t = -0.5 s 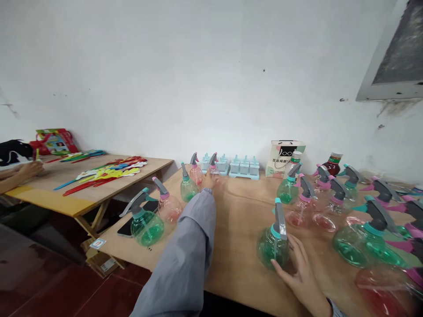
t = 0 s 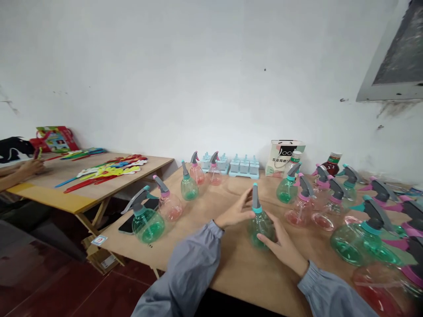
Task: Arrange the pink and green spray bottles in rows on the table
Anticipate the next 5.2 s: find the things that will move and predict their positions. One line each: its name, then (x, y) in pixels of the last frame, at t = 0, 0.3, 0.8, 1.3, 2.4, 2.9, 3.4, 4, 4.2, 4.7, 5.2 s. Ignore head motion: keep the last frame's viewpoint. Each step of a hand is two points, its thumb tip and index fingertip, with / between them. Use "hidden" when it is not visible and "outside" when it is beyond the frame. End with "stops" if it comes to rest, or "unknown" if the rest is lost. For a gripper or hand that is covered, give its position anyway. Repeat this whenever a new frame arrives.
green spray bottle: (260, 225) (247, 224) (245, 237) (243, 237) (211, 186) stops
pink spray bottle: (299, 207) (299, 207) (299, 207) (299, 204) (283, 210) (278, 210) (240, 219) (239, 241) (239, 243) (239, 245) (222, 222)
left hand: (253, 207)/(253, 186) (251, 200)/(249, 192) (240, 199)/(243, 204) (240, 203)/(247, 206) (219, 169)/(213, 169) (225, 183)/(200, 167) (251, 202)/(245, 190) (241, 206)/(247, 207) (243, 211)/(249, 211) (246, 214)/(253, 212) (227, 202)/(224, 202)
right hand: (259, 232)/(262, 213) (258, 231)/(259, 209) (299, 208)/(313, 198) (288, 209)/(309, 198) (273, 217)/(288, 203) (268, 220)/(282, 205) (248, 226)/(259, 206) (282, 192)/(298, 188) (282, 192)/(299, 189) (279, 192)/(299, 189) (277, 189)/(296, 188)

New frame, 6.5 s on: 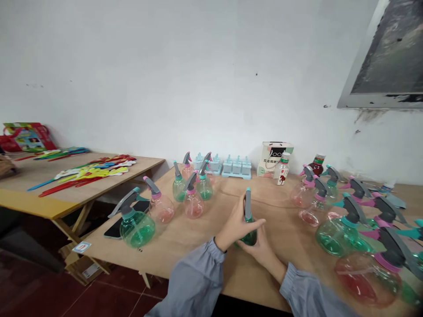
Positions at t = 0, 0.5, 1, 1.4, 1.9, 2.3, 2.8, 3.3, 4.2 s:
green spray bottle: (249, 225) (238, 232) (234, 249) (235, 248) (237, 248) (226, 236) (179, 225) stops
pink spray bottle: (370, 271) (339, 264) (319, 260) (263, 215) (261, 211) (261, 211) (261, 211) (260, 212) (242, 234)
left hand: (264, 221)/(252, 194) (234, 204)/(237, 196) (235, 207)/(241, 212) (235, 207)/(241, 213) (239, 207)/(243, 212) (231, 205)/(232, 204) (187, 202)/(178, 197) (225, 225)/(205, 205) (239, 197)/(242, 199)

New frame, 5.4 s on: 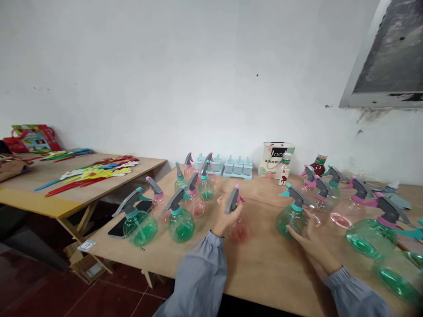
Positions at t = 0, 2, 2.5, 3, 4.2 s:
pink spray bottle: (237, 222) (229, 175) (229, 175) (229, 175) hidden
green spray bottle: (292, 217) (244, 226) (246, 234) (244, 233) (228, 187)
left hand: (243, 202)/(243, 200) (242, 199)/(245, 197) (246, 204)/(251, 205) (245, 206)/(247, 205) (238, 176)/(216, 161)
right hand: (289, 226)/(299, 207) (324, 213)/(339, 206) (307, 212)/(331, 204) (305, 211)/(328, 205) unknown

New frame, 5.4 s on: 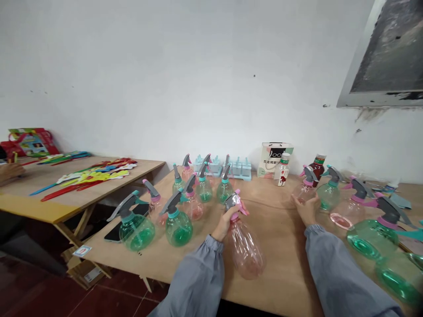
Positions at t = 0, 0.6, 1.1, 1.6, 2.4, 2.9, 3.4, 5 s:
pink spray bottle: hidden (245, 246) (244, 247) (216, 210) (220, 205) stops
pink spray bottle: (305, 190) (304, 193) (298, 196) (291, 209) (268, 242) (242, 257) (246, 263) (214, 232)
green spray bottle: (402, 271) (402, 271) (402, 271) (402, 271) (402, 271) hidden hidden (278, 239)
right hand: (293, 194)/(315, 192) (291, 199)/(313, 194) (289, 203)/(309, 196) (279, 218)/(300, 207) (266, 261)/(274, 234) unknown

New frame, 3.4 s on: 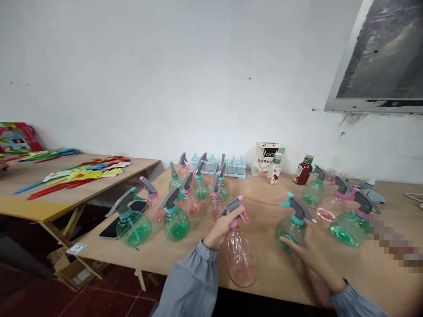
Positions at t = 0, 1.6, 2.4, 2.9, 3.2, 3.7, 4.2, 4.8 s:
pink spray bottle: (240, 251) (210, 225) stops
green spray bottle: hidden (269, 231) (262, 266) (257, 264) (260, 259) (259, 238) (267, 199) (250, 172)
green spray bottle with pink trigger: (352, 225) (352, 225) (352, 225) (352, 225) (350, 224) (346, 224) (327, 229) (281, 219)
left hand: (246, 207)/(245, 218) (273, 249)/(249, 210) (250, 212)/(256, 219) (247, 209)/(252, 219) (252, 209)/(255, 218) (266, 216)/(257, 205) (264, 211)/(256, 195) (251, 184)/(248, 180)

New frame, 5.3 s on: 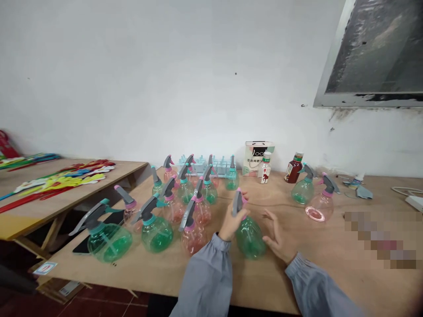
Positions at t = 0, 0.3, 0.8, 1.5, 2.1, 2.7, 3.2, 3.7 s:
green spray bottle with pink trigger: (249, 232) (249, 250) (246, 251) (240, 241) (238, 199) (233, 191) stops
pink spray bottle: (321, 203) (321, 203) (321, 203) (321, 203) (313, 207) (273, 247) (260, 244) (252, 235)
left hand: (251, 207)/(249, 193) (239, 202)/(243, 211) (246, 209)/(246, 209) (252, 212)/(248, 212) (243, 204)/(234, 195) (244, 236)/(241, 222) (229, 252)/(233, 245) (223, 253)/(230, 237)
right hand: (262, 236)/(265, 211) (277, 218)/(278, 208) (275, 216)/(278, 209) (284, 213)/(287, 207) (310, 191)/(318, 187) (280, 213)/(273, 207) (270, 210)/(264, 207) (261, 210)/(260, 207)

